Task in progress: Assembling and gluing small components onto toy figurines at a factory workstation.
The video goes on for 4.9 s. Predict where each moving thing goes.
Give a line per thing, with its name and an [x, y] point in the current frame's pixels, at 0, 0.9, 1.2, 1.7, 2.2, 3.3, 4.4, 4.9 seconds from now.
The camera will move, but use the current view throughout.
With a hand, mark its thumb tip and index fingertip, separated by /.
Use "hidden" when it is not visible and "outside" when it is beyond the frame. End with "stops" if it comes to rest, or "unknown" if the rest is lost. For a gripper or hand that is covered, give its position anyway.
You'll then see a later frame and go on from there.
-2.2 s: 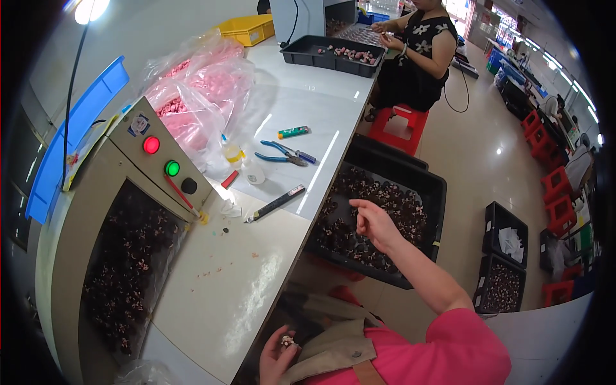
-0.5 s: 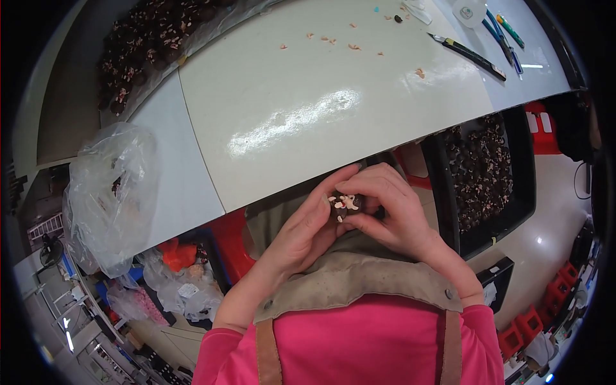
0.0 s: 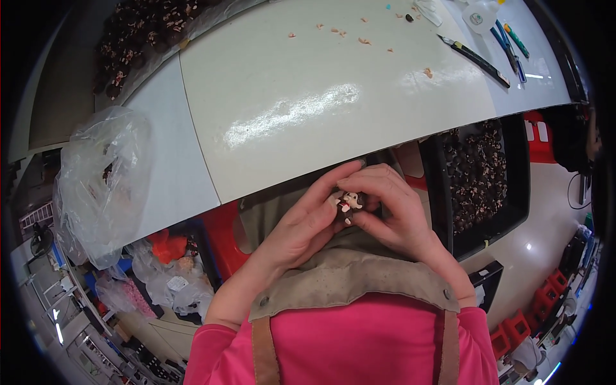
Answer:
small brown monkey figurine with red bib: [350, 204] [323, 213] [318, 207] [324, 200] [320, 219] hidden [319, 227] [316, 233]
white glue bottle with yellow needle tip: [479, 15] [479, 15] [479, 15] [464, 13] [475, 92] [372, 230] [365, 235] [361, 247]
left hand: [330, 198]/[355, 165] [322, 230]/[330, 187] [316, 220]/[323, 183] [326, 209]/[329, 173] [324, 236]/[326, 188] unknown
right hand: [356, 214]/[346, 184] [536, 121]/[543, 107] [474, 39]/[493, 25] [442, 13]/[456, 8] [449, 113]/[462, 83] [368, 258]/[393, 219] [364, 261]/[392, 227] [364, 270]/[389, 237]

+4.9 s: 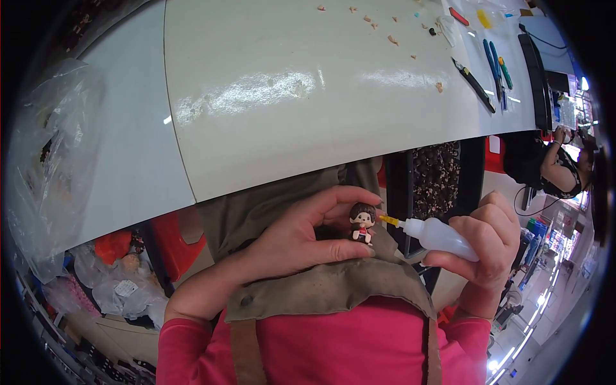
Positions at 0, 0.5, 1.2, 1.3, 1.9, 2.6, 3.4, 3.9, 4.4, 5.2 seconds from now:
small brown monkey figurine with red bib: [363, 223] [363, 222] [361, 224] [360, 225] [352, 225] [348, 224] [350, 223] [362, 217] stops
white glue bottle with yellow needle tip: [438, 237] [438, 234] [439, 231] [437, 233] [426, 231] [422, 233] [425, 231] [457, 234] [438, 228] [436, 232]
right hand: [425, 262]/[460, 225] [422, 259]/[456, 224] [432, 270]/[449, 216] [425, 267]/[447, 219] [413, 262]/[440, 223] [412, 264]/[439, 218] [412, 256]/[442, 221] [439, 266]/[460, 222] [426, 258]/[445, 219] [420, 257]/[447, 222]

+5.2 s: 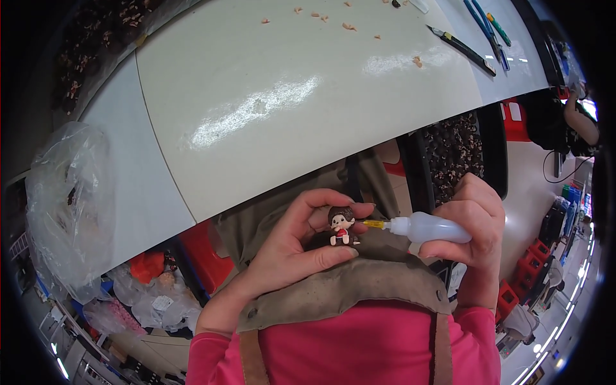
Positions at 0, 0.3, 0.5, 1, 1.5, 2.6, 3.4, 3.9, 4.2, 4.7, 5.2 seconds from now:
small brown monkey figurine with red bib: [342, 224] [341, 225] [347, 221] [356, 211] [349, 109] [366, 118] [344, 128] [312, 106] [317, 109] [331, 113] [350, 113]
white glue bottle with yellow needle tip: [428, 229] [427, 228] [434, 223] [524, 52] [481, 11] stops
black utility knife: [463, 50] [463, 50] [463, 50] [463, 50] [481, 43] [481, 54] stops
right hand: [415, 258]/[443, 216] [415, 256]/[443, 215] [423, 251]/[452, 211] [519, 56]/[515, 46] [491, 59]/[514, 29] [353, 122]/[355, 71] [345, 118]/[349, 74] [330, 115]/[345, 68] [332, 117]/[349, 70] [350, 126]/[371, 78] [364, 122]/[383, 77]

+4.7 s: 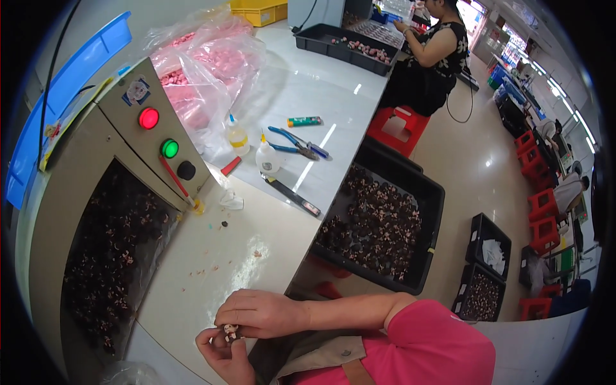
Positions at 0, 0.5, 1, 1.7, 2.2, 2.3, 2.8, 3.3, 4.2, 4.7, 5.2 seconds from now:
small brown monkey figurine with red bib: [230, 333] [233, 333] [231, 342] [243, 330] [245, 328] [245, 327] [258, 331] [293, 345] [290, 349] stops
left hand: [236, 339]/[213, 327] [238, 338]/[216, 328] [236, 346]/[213, 336] [256, 340]/[223, 328] [255, 338]/[225, 327] [255, 337]/[225, 326] [270, 344]/[240, 332] [305, 356]/[275, 337] [299, 358]/[273, 340] [277, 351]/[277, 336] [277, 350]/[277, 333]
right hand: [237, 336]/[224, 323] [239, 332]/[226, 321] [239, 344]/[227, 333] [245, 326]/[228, 320] [245, 324]/[228, 316] [245, 324]/[228, 315] [259, 330]/[240, 321] [306, 349]/[282, 334] [305, 352]/[279, 340] [298, 359]/[277, 340] [298, 364]/[279, 343]

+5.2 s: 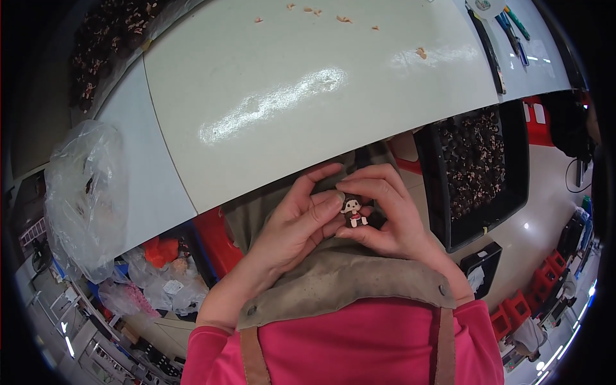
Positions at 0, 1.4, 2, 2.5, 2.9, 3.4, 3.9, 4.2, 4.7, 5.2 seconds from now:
small brown monkey figurine with red bib: [353, 211] [342, 216] [342, 206] [344, 210] [343, 209] [341, 207] [347, 199] stops
left hand: [334, 194]/[340, 168] [327, 204]/[340, 174] [330, 191]/[343, 177] [332, 194]/[343, 180] unknown
right hand: [340, 233]/[344, 186] [339, 233]/[339, 193] [362, 210]/[358, 185] [363, 207]/[357, 192] unknown

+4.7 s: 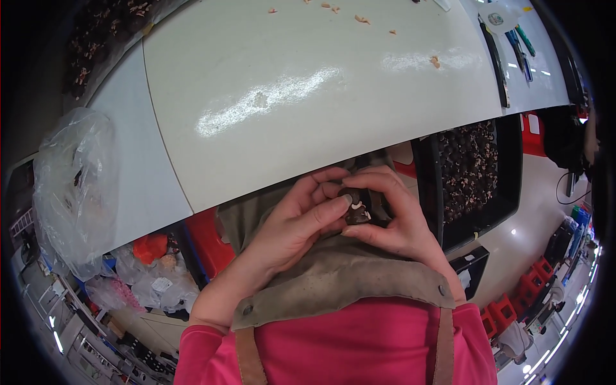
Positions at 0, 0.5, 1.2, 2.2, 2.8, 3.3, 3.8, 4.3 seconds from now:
small brown monkey figurine with red bib: [355, 206] [356, 205] [354, 206] [353, 212] [348, 207] [347, 198] [476, 159] hidden
left hand: [334, 192]/[344, 172] [335, 190]/[345, 174] [335, 188]/[343, 174] [338, 194]/[347, 175] [334, 186]/[347, 174] [323, 175]/[343, 169] [242, 126]/[257, 75] unknown
right hand: [347, 236]/[351, 182] [352, 237]/[356, 181] [343, 235]/[354, 184] [369, 211]/[357, 190] [369, 214]/[358, 184] [348, 216]/[349, 176] [467, 164]/[472, 156] [461, 183]/[460, 176]

